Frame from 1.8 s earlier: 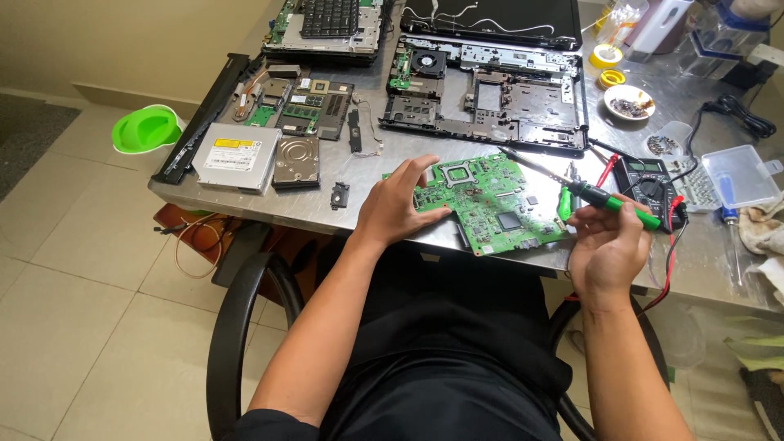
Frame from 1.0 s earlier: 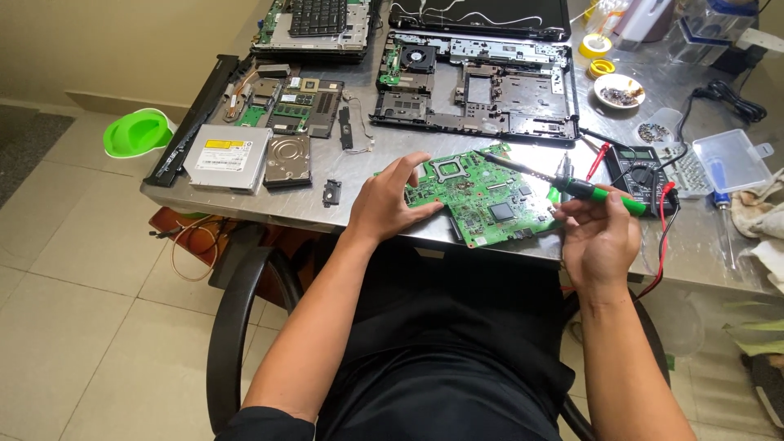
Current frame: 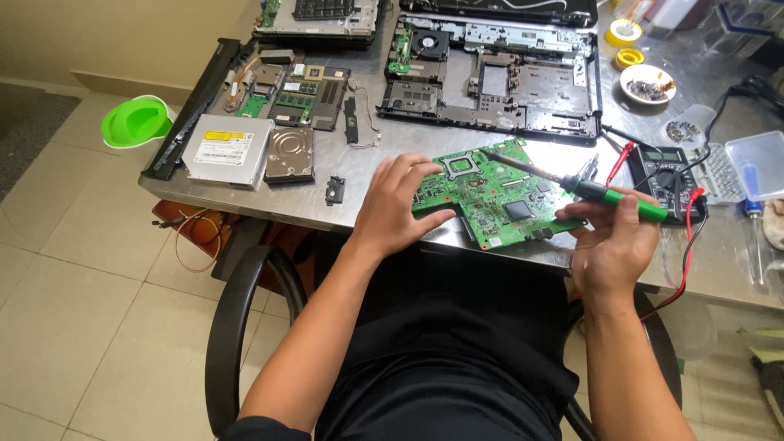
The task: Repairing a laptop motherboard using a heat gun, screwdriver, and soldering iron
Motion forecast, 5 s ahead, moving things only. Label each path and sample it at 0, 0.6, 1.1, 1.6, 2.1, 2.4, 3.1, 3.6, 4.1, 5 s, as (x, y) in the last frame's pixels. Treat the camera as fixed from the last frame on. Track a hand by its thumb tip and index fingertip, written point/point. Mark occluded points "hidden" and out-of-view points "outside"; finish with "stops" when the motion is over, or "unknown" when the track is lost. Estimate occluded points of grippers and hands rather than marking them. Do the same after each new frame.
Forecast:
green laptop motherboard: (494, 196) (491, 206) (484, 221) (480, 219) (472, 248) (481, 259) (490, 273) (497, 273) (492, 278) (497, 289)
green-handled soldering iron: (578, 186) (580, 190) (576, 191) (574, 200) (608, 193) (596, 208) (578, 223) (583, 226) (585, 228) (603, 232)
left hand: (452, 212)/(440, 170) (485, 254)/(506, 274) (478, 232)/(497, 244) (476, 237)/(470, 250) (478, 282)/(441, 310) (483, 294)/(444, 315) (490, 302)/(449, 326) (495, 302)/(455, 324) (490, 307)/(453, 331) (484, 316)/(468, 334)
right hand: (629, 197)/(615, 192) (636, 199)/(618, 195) (635, 198)/(611, 198) (635, 203)/(610, 200) (668, 205)/(626, 217) (662, 202)/(632, 204) (632, 215)/(611, 210) (641, 224)/(620, 213) (650, 223)/(628, 211) (678, 218)/(655, 215)

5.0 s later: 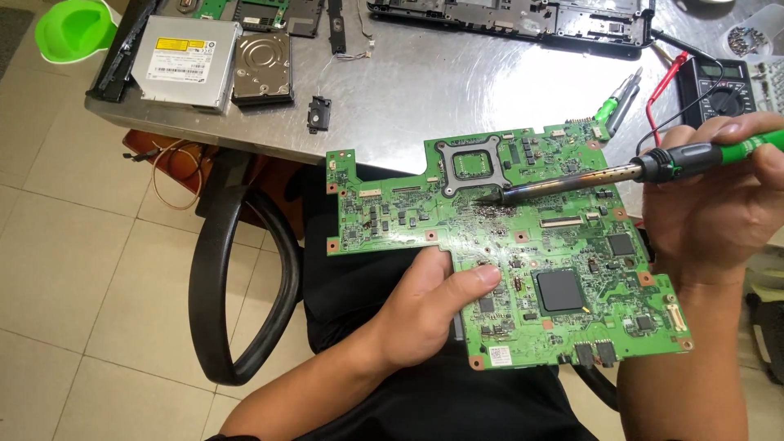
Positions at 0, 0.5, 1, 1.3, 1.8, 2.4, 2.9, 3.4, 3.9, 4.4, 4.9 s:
green-handled soldering iron: (649, 168) (643, 173) (644, 172) (645, 174) (646, 173) (646, 174) (650, 176) (663, 177) (676, 211) (669, 228) (673, 240)
left hand: (496, 270)/(475, 290) (491, 268)/(499, 265) (493, 263)/(515, 246) (489, 265)/(458, 278) (490, 265)/(482, 274) (488, 264)/(472, 270) (488, 260)/(505, 252) (496, 267)/(445, 294) (490, 277)/(435, 294) (487, 287)/(423, 303) (477, 291)/(467, 288)
right hand: (760, 149)/(724, 145) (757, 161)/(725, 153) (760, 165)/(728, 152) (764, 162)/(729, 156) (763, 167)/(729, 156) (764, 172)/(733, 157) (773, 174)/(739, 161) outside/(750, 162) outside/(753, 220) (762, 223)/(730, 218) (754, 236)/(718, 216)

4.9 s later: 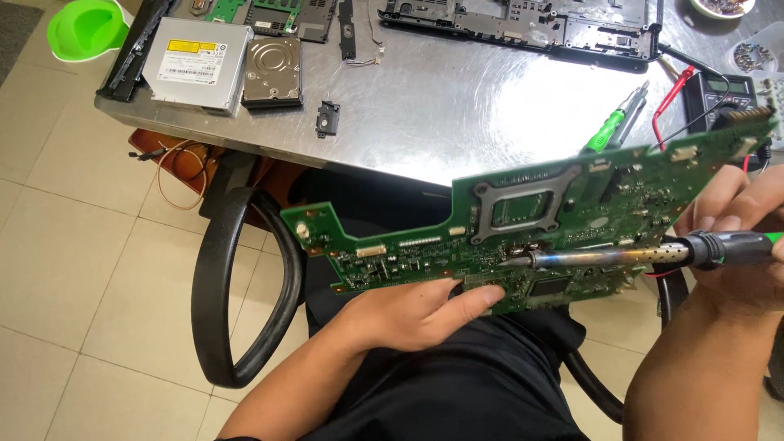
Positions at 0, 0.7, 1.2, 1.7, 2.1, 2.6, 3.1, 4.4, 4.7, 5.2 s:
green laptop motherboard: (529, 254) (533, 259) (531, 256) (519, 239) (518, 253) (521, 254) (522, 247) (520, 242) (510, 239) (513, 241)
green-handled soldering iron: (686, 251) (680, 253) (680, 251) (725, 229) (686, 194) (681, 204) (671, 201) (662, 203) (689, 188) (686, 194)
left hand: (489, 297)/(478, 295) (490, 289)/(486, 309) (485, 292)/(493, 295) (495, 284)/(435, 302) (495, 279)/(462, 299) (487, 276)/(448, 277) (492, 270)/(465, 289) (493, 265)/(496, 283) (490, 269)/(432, 287) (490, 276)/(429, 292)
right hand: (770, 249)/(732, 228) (769, 248)/(733, 230) (767, 243)/(734, 229) outside/(767, 218) outside/(764, 179) outside/(762, 189) outside/(756, 187) (781, 208)/(748, 191) outside/(760, 186) outside/(755, 195)

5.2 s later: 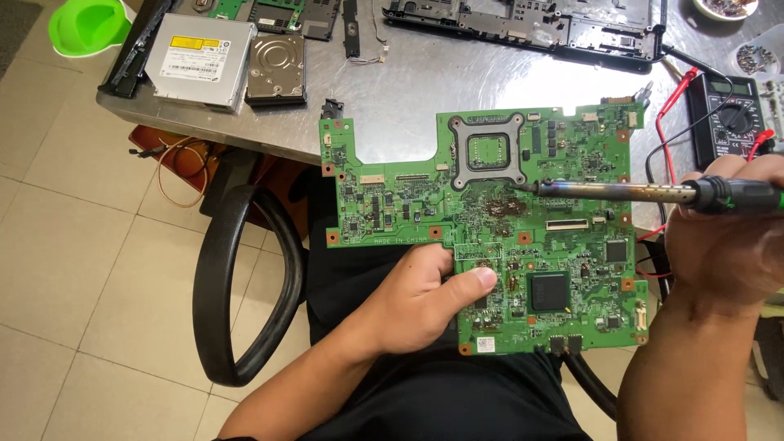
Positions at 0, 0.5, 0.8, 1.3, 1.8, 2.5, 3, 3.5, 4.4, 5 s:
green laptop motherboard: (516, 239) (518, 239) (520, 235) (519, 235) (521, 234) (519, 231) (518, 235) (518, 258) (519, 241) (545, 262)
green-handled soldering iron: (688, 194) (665, 195) (656, 194) (654, 194) (654, 193) (651, 193) (677, 187) (673, 195) (676, 187) (676, 204)
left hand: (493, 274)/(432, 290) (495, 266)/(495, 280) (494, 258)/(455, 287) (493, 257)/(490, 287) (493, 257)/(506, 278) (491, 257)/(509, 274) (493, 264)/(460, 288) (485, 280)/(439, 282) (496, 282)/(466, 296) (514, 301)/(544, 296)
right hand: outside/(757, 195) (783, 202)/(750, 185) (776, 197)/(743, 181) (772, 195)/(743, 182) (771, 193)/(742, 183) (769, 195)/(740, 183) outside/(758, 173) outside/(754, 185) (783, 202)/(756, 173) (757, 196)/(730, 210)

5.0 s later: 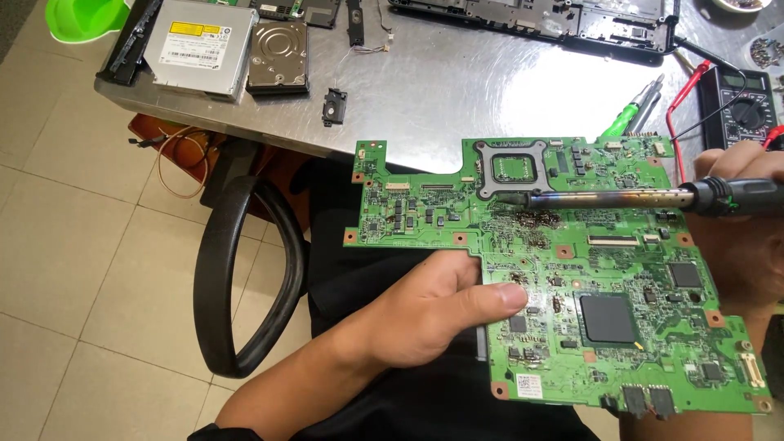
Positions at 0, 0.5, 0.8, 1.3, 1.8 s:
left hand: (522, 295)/(552, 291) (520, 291)/(549, 290) (520, 289)/(552, 280) (519, 287)/(537, 300) (513, 277)/(545, 280)
right hand: (771, 191)/(742, 205) (764, 185)/(743, 202) (780, 198)/(752, 198) (783, 202)/(756, 200) outside/(752, 191)

